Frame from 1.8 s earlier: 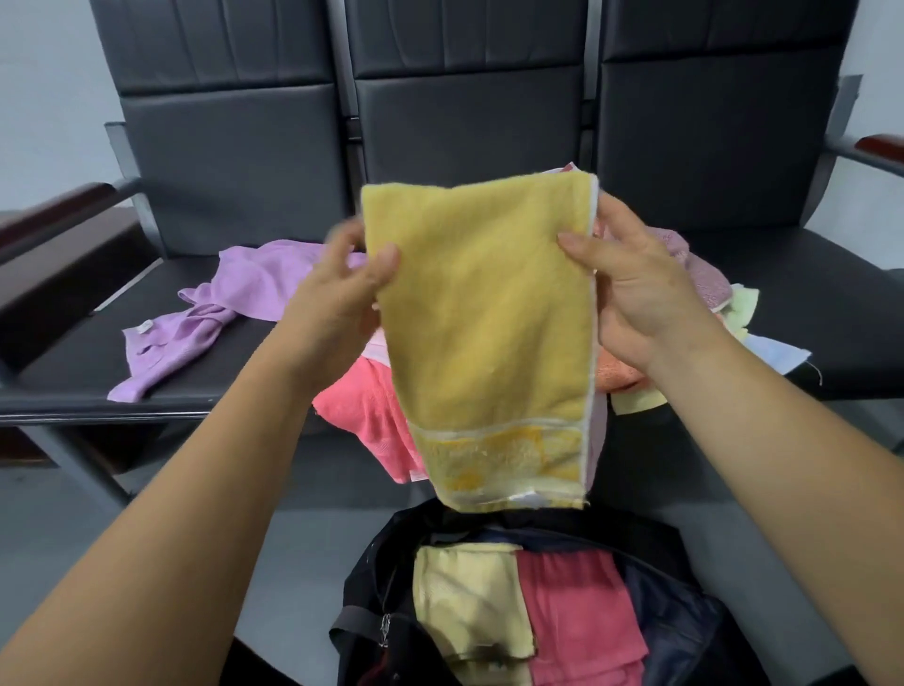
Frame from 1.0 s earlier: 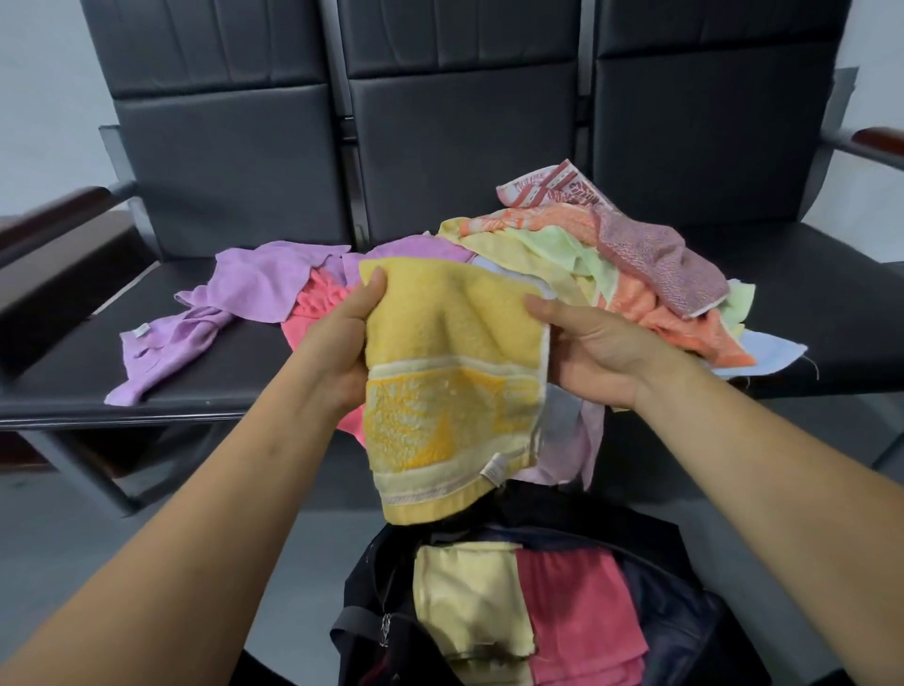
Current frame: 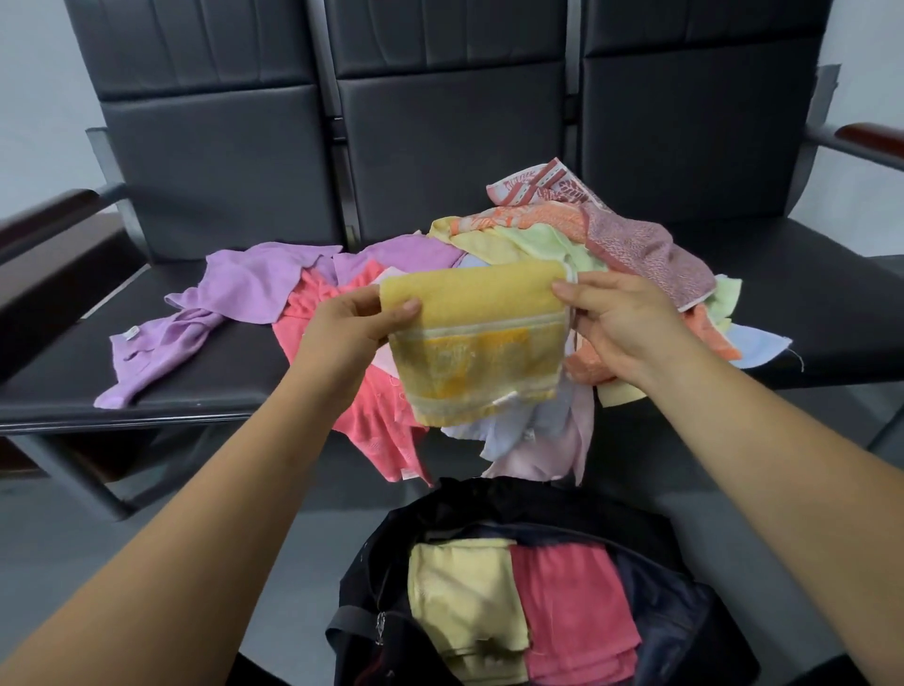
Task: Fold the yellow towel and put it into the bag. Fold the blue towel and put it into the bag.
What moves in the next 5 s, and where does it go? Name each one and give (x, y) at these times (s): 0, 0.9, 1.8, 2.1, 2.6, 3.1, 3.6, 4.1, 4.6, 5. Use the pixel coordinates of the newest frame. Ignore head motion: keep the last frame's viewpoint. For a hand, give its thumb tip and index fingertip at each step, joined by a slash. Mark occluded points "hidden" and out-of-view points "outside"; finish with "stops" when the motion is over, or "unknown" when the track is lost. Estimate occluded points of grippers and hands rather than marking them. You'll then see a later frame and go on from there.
yellow towel with white stripes: (477, 339) (546, 493) (568, 625) (571, 615) (573, 601) stops
light blue towel: (520, 421) (520, 421) (520, 421) (520, 421) (520, 421) (490, 324) (479, 270) (484, 371) (451, 367) (447, 367)
left hand: (416, 306)/(420, 297) (502, 472)/(499, 440) (533, 598)/(519, 566) (522, 560)/(508, 528) (428, 329)/(431, 329) (484, 339)/(473, 323) (465, 291)/(465, 295) (519, 320)/(530, 335) (460, 331)/(457, 304) (447, 326)/(462, 323)
right hand: (552, 293)/(550, 286) (593, 460)/(590, 437) (605, 595)/(618, 560) (603, 566)/(610, 566) (501, 338)/(503, 339) (524, 306)/(529, 309) (527, 258)/(529, 259) (514, 281)/(512, 277) (531, 334)/(520, 324) (514, 374)/(524, 371)

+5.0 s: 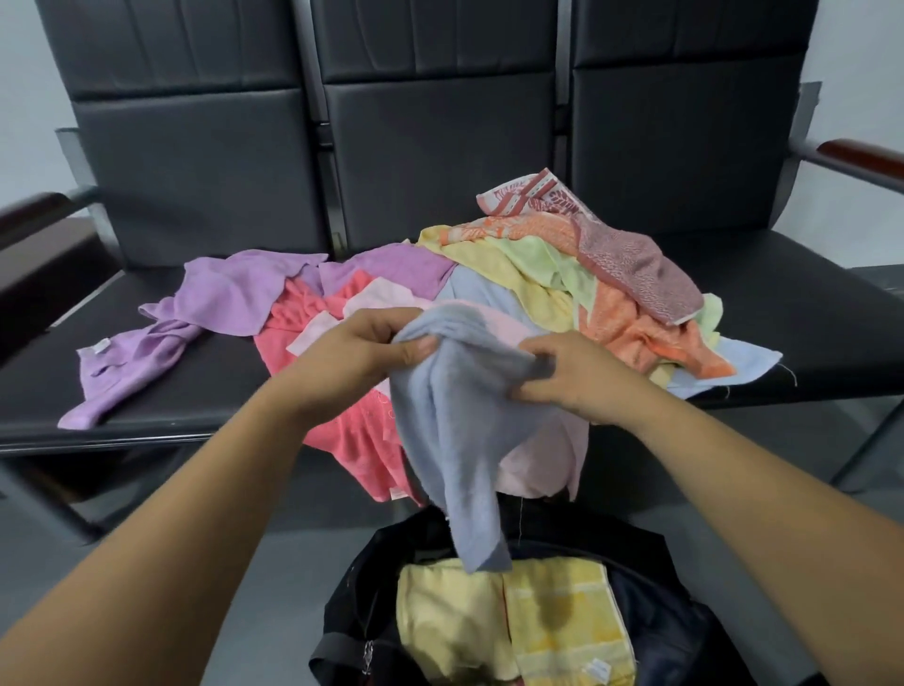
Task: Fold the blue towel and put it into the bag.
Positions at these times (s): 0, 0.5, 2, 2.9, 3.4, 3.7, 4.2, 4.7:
light blue towel: (459, 424) (470, 479) (501, 468) (475, 466) (439, 454) (459, 457) (474, 483) (463, 497)
left hand: (441, 346)/(457, 342) (471, 411)/(476, 393) (485, 366)/(483, 379) (401, 312)/(401, 336) (346, 307)/(348, 329) (350, 319)/(330, 355) (423, 382)/(439, 357) (470, 390)/(477, 392)
right hand: (510, 394)/(521, 390) (473, 378)/(480, 381) (500, 377)/(500, 366) (534, 441)/(567, 431) (558, 407)/(586, 414) (573, 358)/(607, 375) (536, 373)/(525, 357) (488, 364)/(484, 350)

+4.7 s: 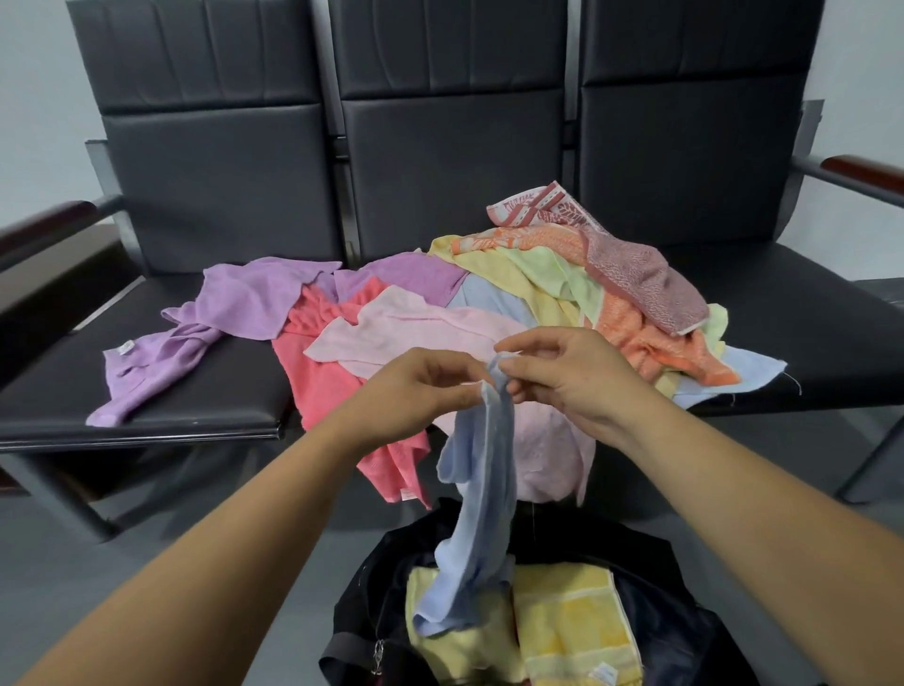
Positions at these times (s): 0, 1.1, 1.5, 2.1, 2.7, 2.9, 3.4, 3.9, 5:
light blue towel: (477, 495) (491, 465) (494, 422) (503, 393) (494, 417) (481, 426) (477, 379) (498, 410) (502, 400)
left hand: (486, 391)/(493, 393) (440, 349)/(429, 360) (423, 263)/(409, 276) (447, 94)/(435, 121) (461, 371)/(477, 359) (451, 297)/(498, 301) (432, 288)/(446, 268) (423, 318)/(421, 320) (419, 298)/(419, 293)
right hand: (502, 368)/(499, 354) (561, 357)/(565, 361) (578, 263)/(589, 262) (539, 139)/(536, 124) (541, 173)/(538, 162) (514, 279)/(512, 286) (525, 326)/(499, 330) (547, 286)/(545, 285) (569, 277)/(545, 276)

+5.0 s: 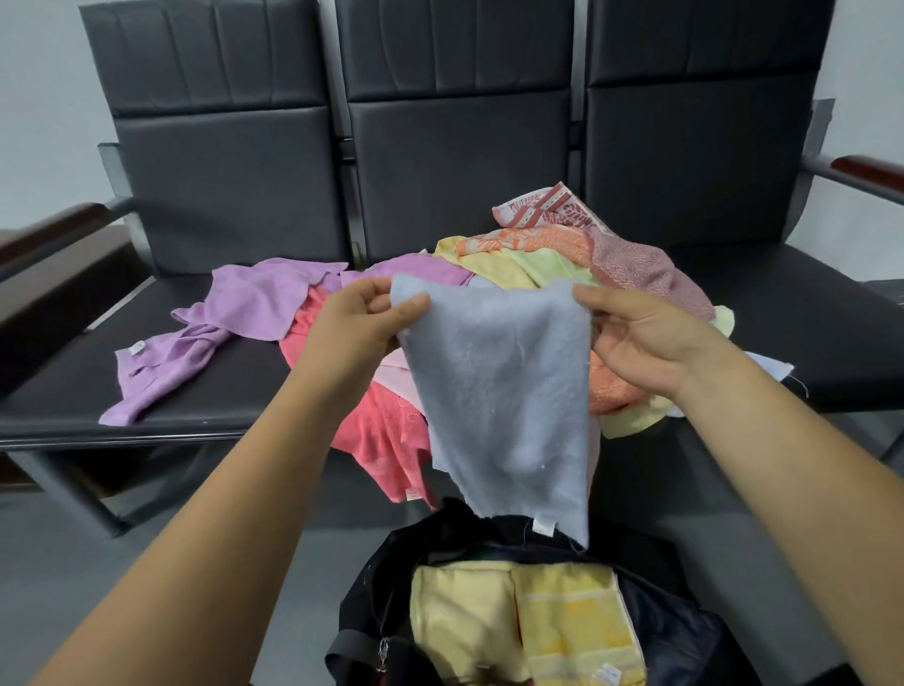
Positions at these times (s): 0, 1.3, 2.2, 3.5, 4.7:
light blue towel: (506, 403) (501, 402) (493, 447) (491, 393) (512, 388)
left hand: (424, 303)/(424, 297) (433, 318)/(428, 300) (494, 370)/(494, 348) (428, 309)/(439, 311) (435, 319)/(408, 316)
right hand: (573, 282)/(549, 280) (564, 307)/(565, 281) (535, 319)/(540, 303) (569, 292)/(534, 298) (574, 318)/(553, 311)

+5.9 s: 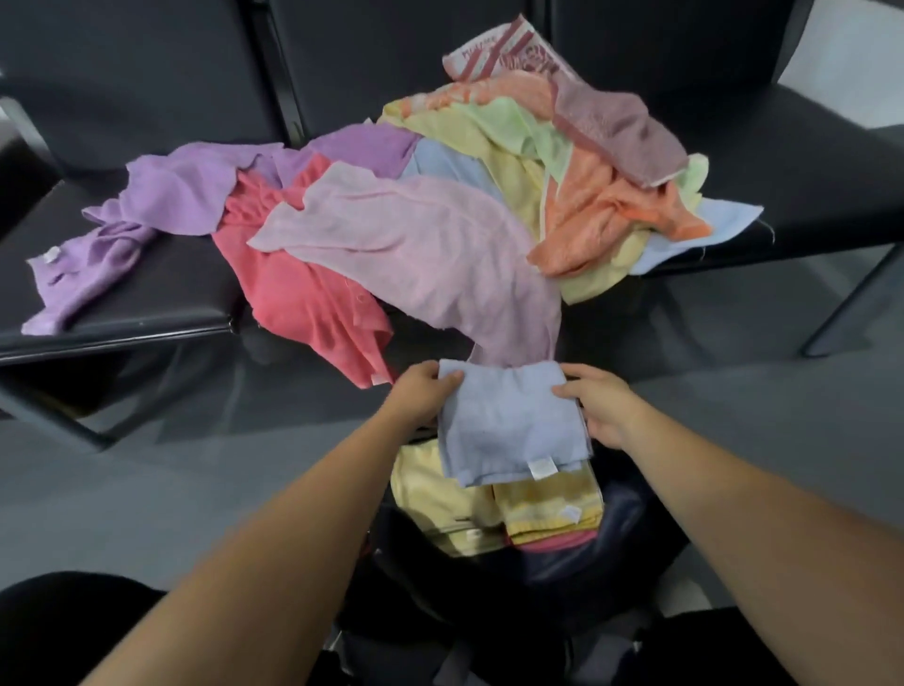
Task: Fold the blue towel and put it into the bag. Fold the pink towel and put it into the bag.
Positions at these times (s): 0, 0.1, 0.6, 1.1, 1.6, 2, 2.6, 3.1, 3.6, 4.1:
light blue towel: (511, 420) (525, 444) (539, 465) (542, 461) (544, 446) stops
light pink towel: (431, 255) (431, 255) (431, 255) (431, 255) (431, 255) (431, 255) (433, 205) (380, 188) (415, 223) (372, 253)
left hand: (459, 371)/(458, 378) (472, 396)/(471, 402) (514, 461)/(497, 468) (493, 453)/(482, 465) (455, 229)/(458, 240) (403, 223)/(390, 196) (355, 138)/(342, 147) (322, 122)/(301, 163) outside outside/(332, 29)
right hand: (557, 395)/(548, 375) (565, 421)/(557, 404) (569, 467)/(583, 462) (584, 440)/(589, 438) (533, 202)/(527, 210) (477, 193)/(489, 178) (415, 96)/(427, 94) outside (356, 31)/outside (460, 0)/(468, 9)

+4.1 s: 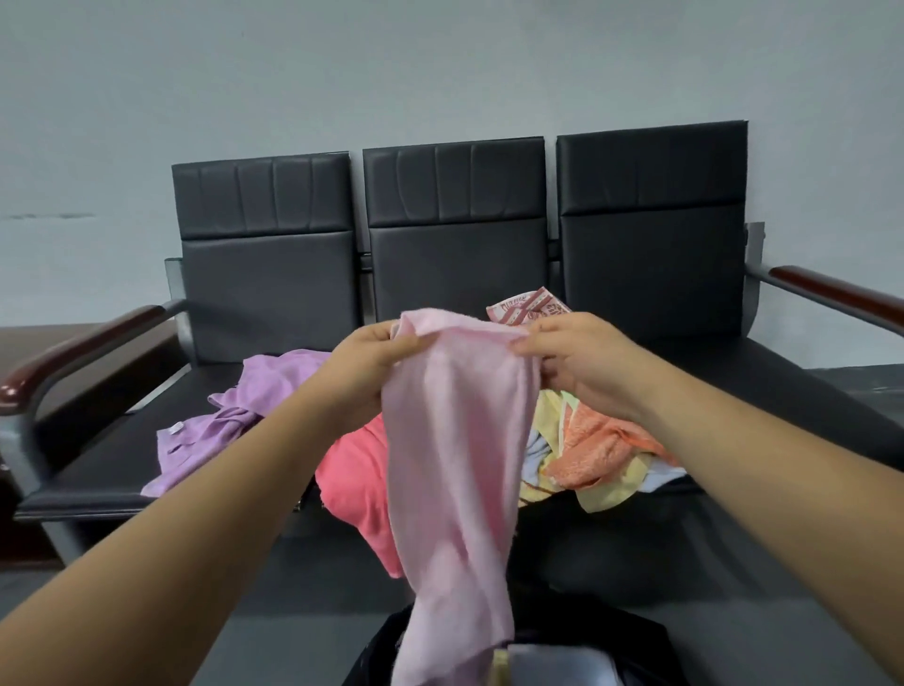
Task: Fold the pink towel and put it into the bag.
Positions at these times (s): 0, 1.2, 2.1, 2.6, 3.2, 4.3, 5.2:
light pink towel: (455, 488) (498, 512) (496, 496) (480, 422) (480, 458) (482, 474) (491, 486)
left hand: (443, 338)/(440, 356) (434, 382)/(450, 367) (436, 416)/(419, 423) (414, 296)/(412, 289) (476, 307)/(468, 321) (453, 398)/(470, 392) (440, 441)/(439, 436)
right hand: (509, 351)/(513, 357) (556, 320)/(549, 311) (515, 339)/(503, 338) (548, 275)/(536, 262) (490, 316)/(483, 326) (503, 456)/(493, 467) (532, 406)/(530, 402)

